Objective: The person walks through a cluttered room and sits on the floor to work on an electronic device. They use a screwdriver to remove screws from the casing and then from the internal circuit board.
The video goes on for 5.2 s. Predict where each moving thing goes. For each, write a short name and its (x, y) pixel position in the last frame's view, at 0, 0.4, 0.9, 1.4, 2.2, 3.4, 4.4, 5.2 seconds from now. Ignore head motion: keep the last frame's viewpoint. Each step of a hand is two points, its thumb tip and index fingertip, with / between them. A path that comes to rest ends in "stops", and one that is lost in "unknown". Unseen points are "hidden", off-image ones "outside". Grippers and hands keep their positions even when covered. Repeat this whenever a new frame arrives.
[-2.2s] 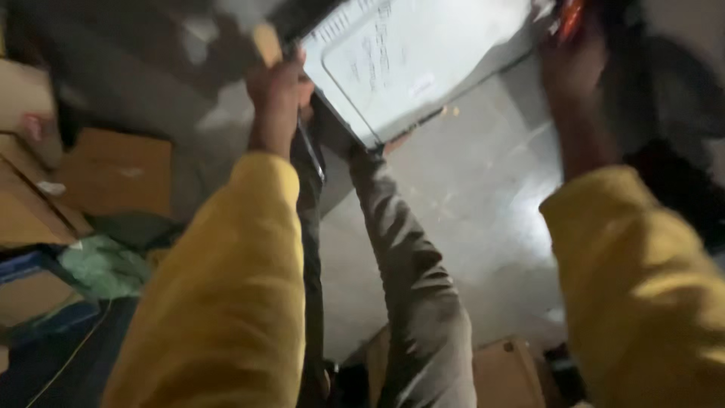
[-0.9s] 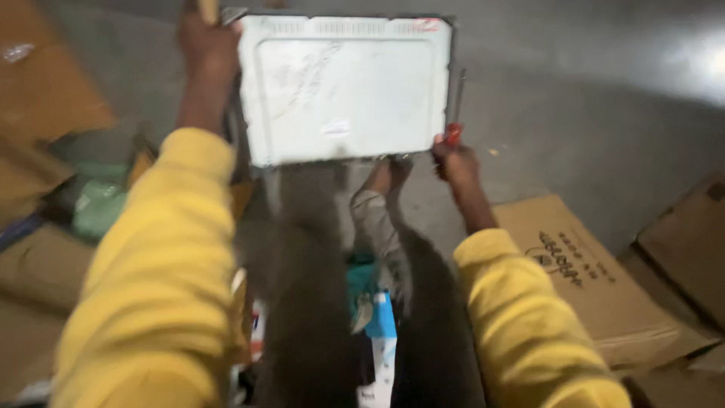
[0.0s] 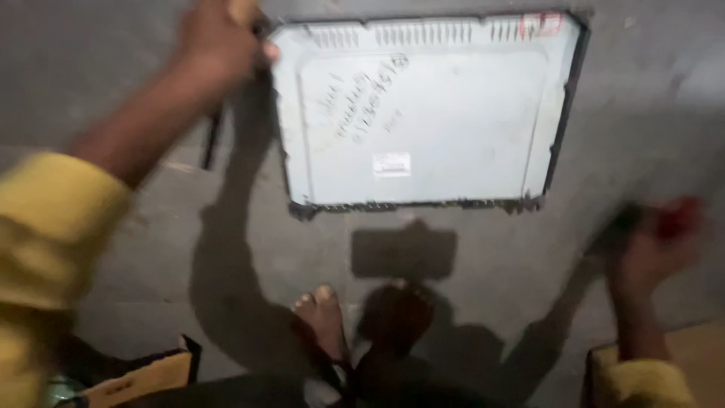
silver amplifier with black frame: (421, 113) (415, 112) (405, 111) stops
red-handled screwdriver: (675, 219) (704, 228) (706, 208) (658, 207) (410, 349) (679, 201) (574, 166) (576, 162)
black-handled paintbrush: (228, 74) (217, 108) (202, 159) (255, 319) outside (177, 191) (144, 222) (144, 222)
right hand: (637, 207)/(648, 215) (672, 239)/(678, 251) (687, 221)/(689, 234) (610, 197)/(634, 194) (429, 353)/(417, 354) outside (695, 111)/(650, 138) (698, 114)/(643, 144)

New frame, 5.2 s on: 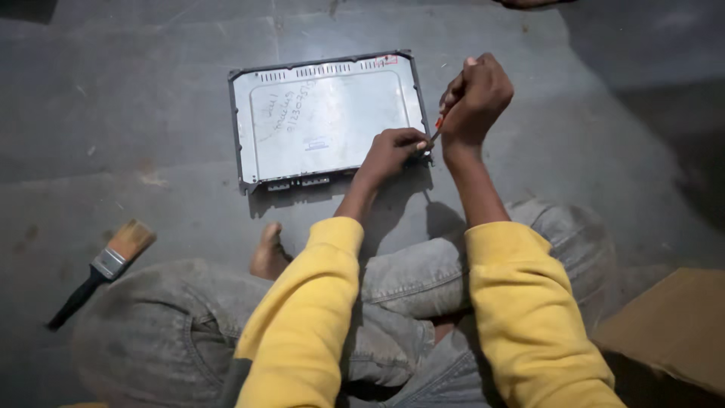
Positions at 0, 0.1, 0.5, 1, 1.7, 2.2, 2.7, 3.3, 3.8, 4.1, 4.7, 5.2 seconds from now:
silver amplifier with black frame: (328, 122) (328, 122) (328, 122) (328, 122) (328, 122) (328, 122) (328, 122) (328, 122) (311, 120) (328, 125) (328, 134) (328, 134)
red-handled screwdriver: (442, 119) (440, 124) (417, 114) (450, 120) (434, 95) (436, 109) (456, 117) (447, 118) (408, 116) (426, 97) (417, 18) (423, 17)
left hand: (423, 145)/(426, 141) (421, 147)/(426, 141) (420, 147)/(428, 137) (432, 149)/(437, 143) (419, 140)/(414, 135) (424, 145)/(426, 128) (419, 158)/(420, 145) (355, 112)/(356, 107) (212, 129)/(180, 129) (243, 103)/(230, 93) (391, 95)/(388, 62) (375, 97)/(390, 64)
right hand: (476, 57)/(468, 90) (475, 53)/(464, 84) (428, 62)/(422, 96) (511, 63)/(477, 89) (478, 52)/(435, 82) (491, 63)/(440, 75) (433, 141)/(444, 133) (438, 128)/(448, 132) (411, 132)/(420, 126) (429, 115)/(435, 112) (398, 38)/(395, 45) (399, 37)/(398, 44)

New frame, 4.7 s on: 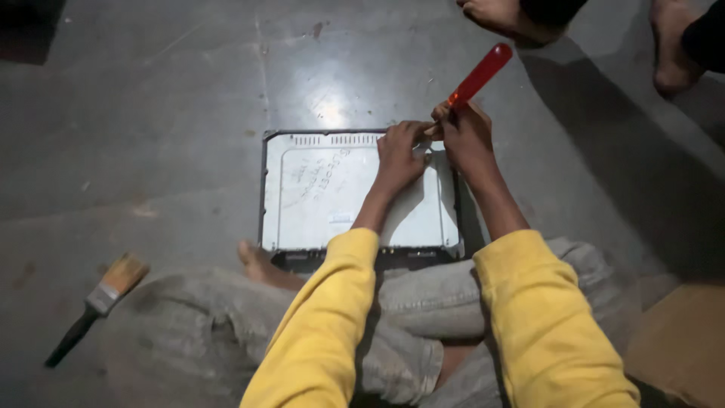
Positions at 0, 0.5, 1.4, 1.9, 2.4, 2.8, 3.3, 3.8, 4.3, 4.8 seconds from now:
red-handled screwdriver: (464, 93) (471, 89) (460, 82) (458, 84) (465, 87) (469, 89) (452, 95) (454, 84) (513, 77) (514, 75)
left hand: (426, 156)/(428, 124) (410, 156)/(430, 127) (505, 29)/(469, 64) (462, 93)/(455, 60) (465, 91)/(472, 46) (472, 103)/(484, 38) (407, 128)/(407, 91) (427, 142)/(422, 134) (424, 136)/(419, 131) (407, 158)/(403, 148)
right hand: (442, 110)/(438, 114) (443, 106)/(441, 111) (425, 120)/(428, 115) (437, 113)/(429, 106) (424, 122)/(432, 103) (425, 121)/(433, 101) (428, 120)/(442, 106) (437, 118)/(440, 103) (466, 101)/(478, 86) (468, 99)/(481, 86)

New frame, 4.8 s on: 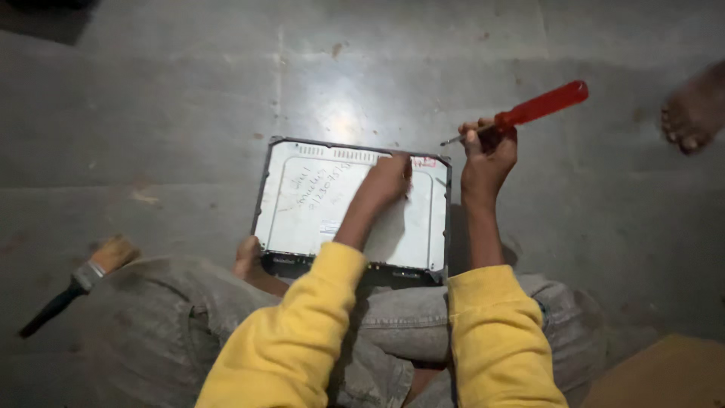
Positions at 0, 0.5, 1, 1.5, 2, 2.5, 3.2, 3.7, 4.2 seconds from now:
silver amplifier with black frame: (353, 210) (353, 210) (353, 210) (362, 215) (390, 217) stops
red-handled screwdriver: (515, 116) (497, 106) (486, 108) (425, 115) (329, 117) (319, 117) (330, 105) (320, 117) (322, 106)
left hand: (406, 180)/(404, 170) (402, 179)/(404, 172) (352, 113)/(347, 100) (279, 169)/(276, 159) (310, 171)/(312, 156) (295, 175)/(305, 156) (324, 71)/(324, 59) (319, 101)/(322, 82) (327, 112)/(321, 69)
right hand: (470, 132)/(483, 122) (456, 127)/(471, 116) (447, 135)/(456, 125) (389, 138)/(398, 124) (316, 141)/(319, 128) (310, 139)/(314, 127) (334, 149)/(332, 140) (327, 154)/(322, 140) (301, 135)/(309, 127)

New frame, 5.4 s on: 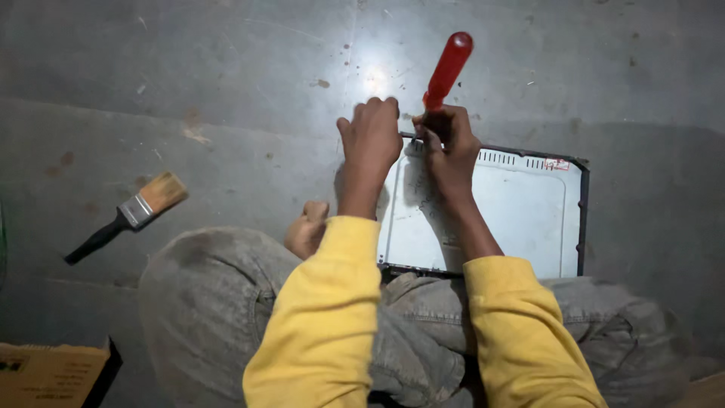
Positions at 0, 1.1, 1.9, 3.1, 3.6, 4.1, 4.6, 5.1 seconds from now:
silver amplifier with black frame: (485, 212) (485, 212) (485, 212) (485, 212) (495, 217) (493, 234) stops
red-handled screwdriver: (437, 91) (569, 91) (563, 97) (588, 117) (514, 152) (421, 201) (409, 205) (410, 205)
left hand: (401, 133)/(403, 114) (422, 142)/(412, 132) (421, 157)/(424, 145) (392, 150)/(376, 145) (420, 139)/(427, 120) (391, 208)/(383, 207) (389, 200)/(386, 199) (384, 170)/(378, 182)
right hand: (423, 126)/(431, 113) (496, 92)/(520, 87) (496, 97)/(516, 92) (522, 111)/(540, 111) (459, 173)/(471, 167) (395, 228)/(405, 218) (396, 226)/(402, 219) (390, 228)/(401, 216)

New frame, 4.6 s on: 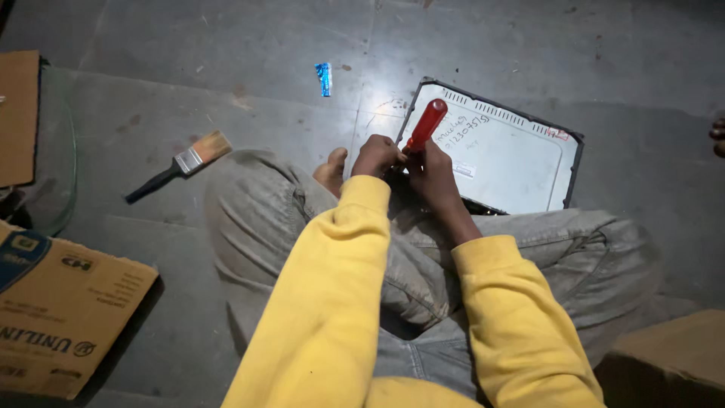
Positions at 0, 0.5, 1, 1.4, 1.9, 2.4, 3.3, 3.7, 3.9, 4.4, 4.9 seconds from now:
red-handled screwdriver: (418, 137) (420, 134) (424, 125) (417, 119) (415, 128) (423, 127) (425, 127) (433, 137) (425, 137) (423, 121) (430, 117)
left hand: (400, 157)/(398, 157) (398, 115)/(393, 129) (449, 57)/(445, 95) (453, 103)/(434, 80) (437, 118)/(420, 106) (442, 128)/(434, 104) (442, 141)/(427, 100) (428, 133)/(410, 91) (386, 143)/(387, 127) (400, 152)/(398, 153) (396, 156)/(394, 155)
right hand: (408, 157)/(413, 149) (403, 155)/(412, 144) (402, 167)/(409, 154) (410, 164)/(411, 152) (402, 164)/(405, 153) (404, 165)/(408, 155) (400, 160)/(402, 152) (406, 151)/(415, 140) (398, 155)/(408, 140) (406, 150)/(413, 138) (411, 142)/(421, 124)

